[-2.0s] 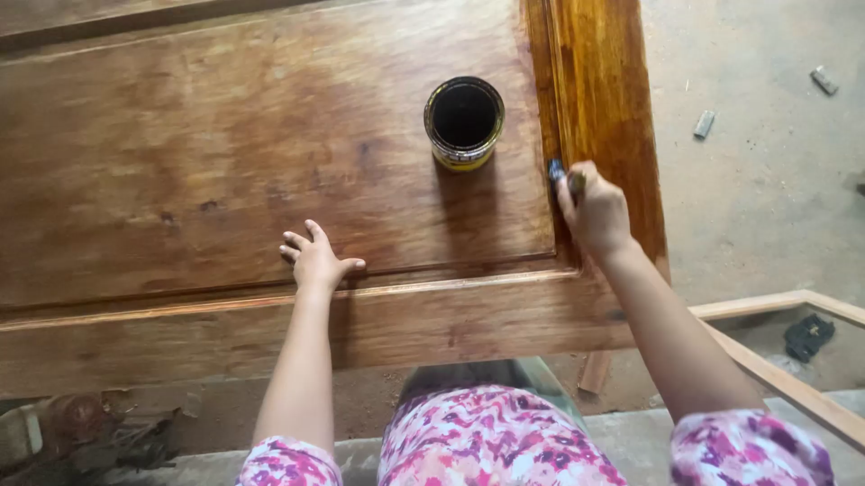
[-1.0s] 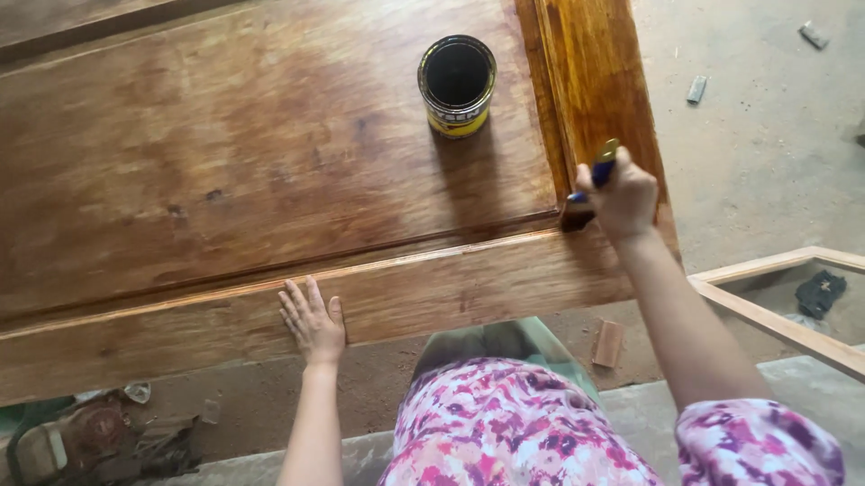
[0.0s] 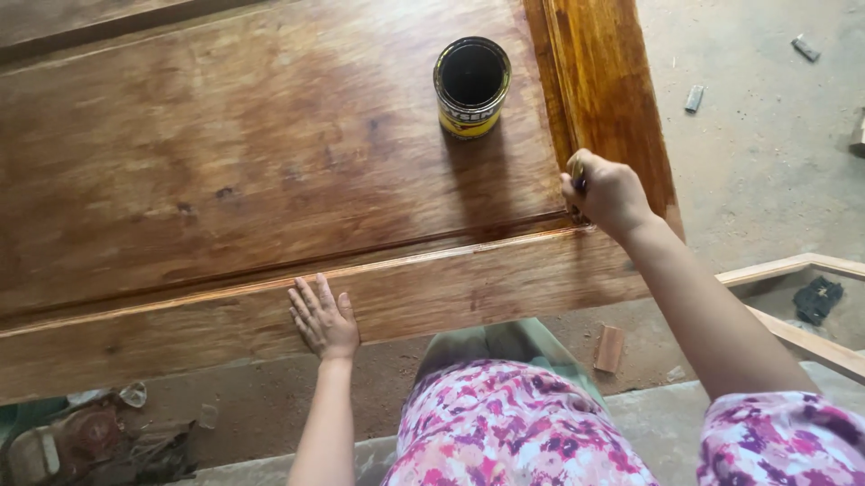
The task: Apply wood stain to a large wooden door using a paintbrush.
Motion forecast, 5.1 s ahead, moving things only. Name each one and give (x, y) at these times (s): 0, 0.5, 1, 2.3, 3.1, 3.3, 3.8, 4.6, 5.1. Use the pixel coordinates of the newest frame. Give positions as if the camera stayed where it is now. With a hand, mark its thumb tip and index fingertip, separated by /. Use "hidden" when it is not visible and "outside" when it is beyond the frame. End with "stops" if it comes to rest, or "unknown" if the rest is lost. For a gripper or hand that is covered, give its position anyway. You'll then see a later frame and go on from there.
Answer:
blue and yellow paintbrush: (578, 186) (571, 185) (581, 159) (619, 229) (612, 187) (541, 210) (565, 208) (573, 197) (625, 215)
right hand: (563, 173)/(576, 172) (563, 177)/(569, 179) (566, 157)/(578, 162) (612, 218)/(621, 229) (597, 174)/(613, 179) (526, 201)/(537, 200) (558, 193)/(563, 196) (563, 201)/(579, 194) (616, 224)/(620, 213)

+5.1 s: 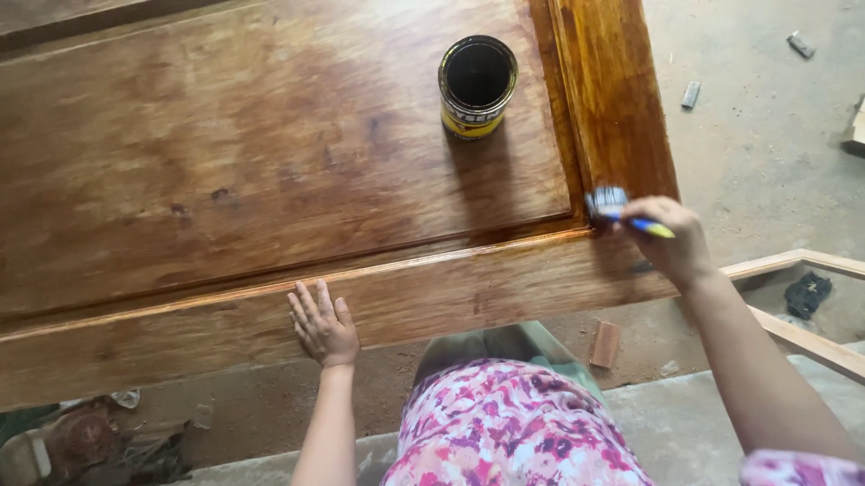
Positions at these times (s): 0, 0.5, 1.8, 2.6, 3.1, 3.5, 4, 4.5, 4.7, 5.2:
blue and yellow paintbrush: (626, 216) (623, 158) (607, 131) (584, 60) (615, 134) (604, 72) (587, 64) outside (598, 45) outside
left hand: (341, 298)/(319, 280) (341, 298)/(318, 279) (351, 303)/(329, 284) (353, 307)/(334, 288) stops
right hand: (616, 224)/(621, 214) (615, 155)/(629, 154) (593, 132)/(613, 121) (585, 45)/(591, 58) (606, 125)/(618, 138) (598, 61)/(607, 68) (581, 40)/(590, 45) outside (589, 45)/(604, 54) outside

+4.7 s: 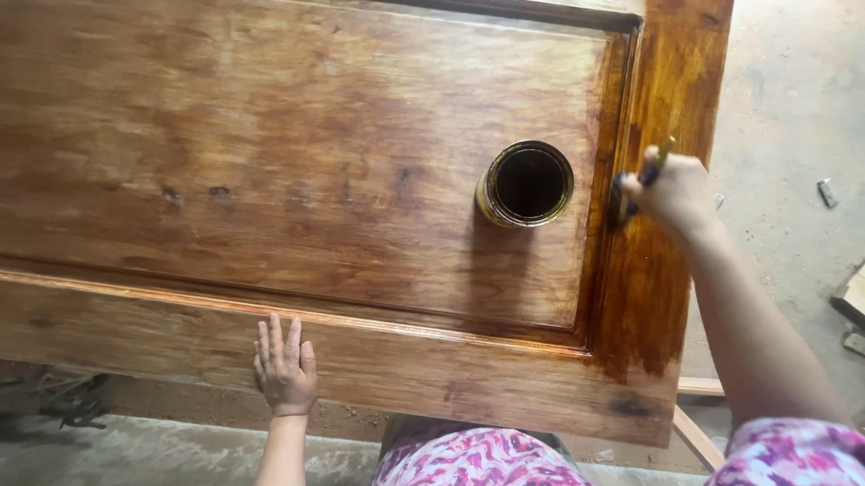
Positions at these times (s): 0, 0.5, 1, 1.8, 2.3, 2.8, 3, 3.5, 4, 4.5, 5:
blue and yellow paintbrush: (641, 181) (656, 115) (661, 105) (638, 375) (695, 189) (644, 366) (646, 432) (671, 424) (631, 396) (554, 402) (623, 401)
open yellow can of wood stain: (526, 184) (526, 184) (526, 184) (526, 184) (526, 184) (507, 162) (498, 166) (444, 259) (391, 369) (349, 362) (356, 278)
left hand: (309, 344)/(297, 318) (309, 344)/(298, 319) (308, 342)/(297, 317) (326, 305)/(295, 273) (473, 215)/(420, 130) (495, 198)/(452, 130) (495, 194)/(454, 139) (447, 269)/(397, 210) (406, 343)/(339, 302) (380, 340)/(316, 290) (389, 288)/(333, 234)
right hand: (632, 177)/(643, 192) (655, 103)/(661, 113) (657, 96)/(665, 105) (622, 367)/(635, 377) (687, 188)/(685, 181) (630, 380)/(636, 371) (632, 445)/(639, 427) (655, 429)/(666, 420) (631, 396)/(638, 392) (541, 398)/(540, 398) (629, 392)/(637, 397)

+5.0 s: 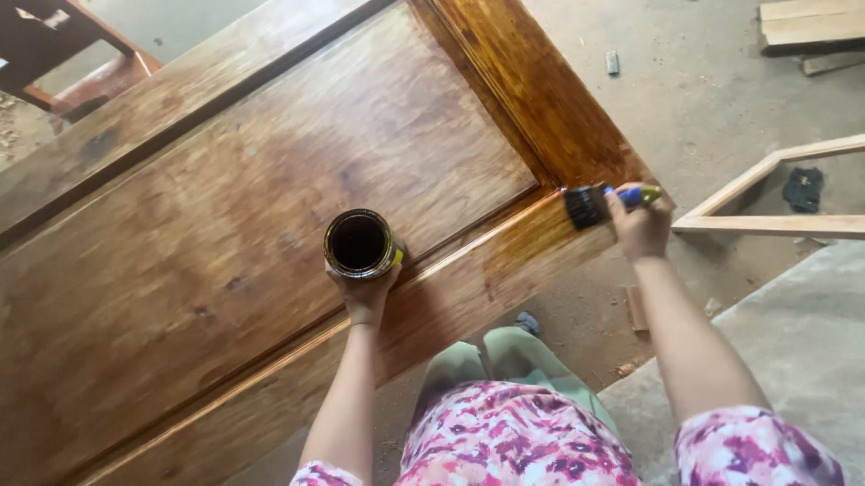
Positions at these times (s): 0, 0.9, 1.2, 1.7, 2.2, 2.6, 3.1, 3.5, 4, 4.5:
blue and yellow paintbrush: (611, 201) (678, 136) (666, 129) (675, 113) (638, 64) (639, 88) (716, 175) (525, 292) (646, 190) (531, 274)
open yellow can of wood stain: (362, 244) (370, 215) stops
left hand: (400, 261)/(334, 248) (320, 341)/(271, 363) (313, 349)/(273, 370) (312, 362)/(275, 370) (285, 391)/(256, 431) (280, 391)/(249, 433) (282, 390)/(262, 423) (280, 396)/(261, 429) stops
right hand: (608, 192)/(617, 191) (678, 127)/(685, 129) (658, 122)/(666, 124) (673, 104)/(679, 104) (630, 59)/(632, 61) (631, 88)/(635, 88) (704, 172)/(711, 172) (519, 298)/(523, 291) (650, 180)/(654, 180) (523, 281)/(524, 276)

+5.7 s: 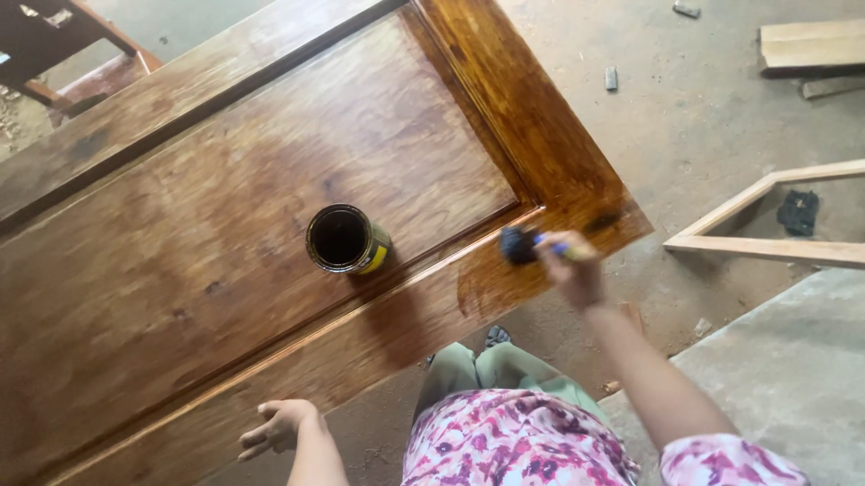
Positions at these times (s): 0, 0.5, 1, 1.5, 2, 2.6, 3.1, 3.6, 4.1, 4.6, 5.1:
blue and yellow paintbrush: (541, 244) (653, 199) (735, 195) (679, 170) (640, 237) (678, 220) (461, 329) (561, 239) (440, 286) (363, 228) (360, 233)
left hand: (261, 410)/(240, 443) (262, 408)/(239, 441) (260, 407)/(238, 440) (260, 408)/(240, 442) (261, 407)/(241, 437) (257, 411)/(238, 444) (255, 404)/(231, 436) (269, 402)/(224, 417) (345, 370)/(317, 340) (243, 413)/(212, 393) (212, 435)/(177, 421)
right hand: (541, 245)/(546, 241) (648, 197)/(654, 196) (723, 191)/(726, 197) (669, 164)/(675, 163) (630, 231)/(638, 236) (677, 217)/(681, 216) (454, 334)/(449, 329) (554, 237)/(557, 234) (428, 284)/(431, 277) (350, 233)/(358, 226) (348, 235)/(356, 227)

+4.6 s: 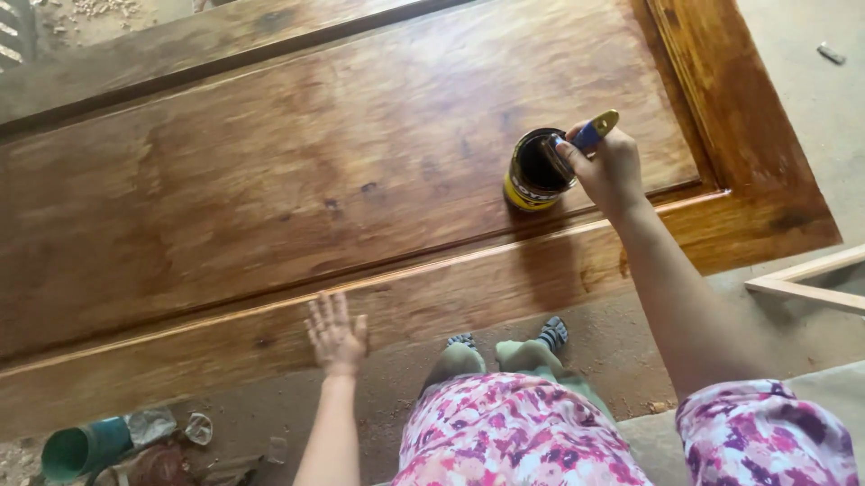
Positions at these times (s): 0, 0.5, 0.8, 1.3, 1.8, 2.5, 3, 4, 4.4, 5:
blue and yellow paintbrush: (577, 140) (563, 148) (553, 156) (550, 161) (559, 151) (572, 148) (573, 152) (592, 164) (587, 159) (594, 150)
left hand: (363, 315)/(337, 290) (329, 329)/(297, 310) stops
right hand: (560, 144)/(571, 137) (550, 147)/(558, 141) (544, 153)/(552, 145) (537, 164)/(542, 150) (545, 152)/(551, 139) (574, 133)/(589, 128) (589, 131)/(606, 129) (627, 149)/(633, 152) (612, 146)/(628, 147) (601, 128)/(618, 129)

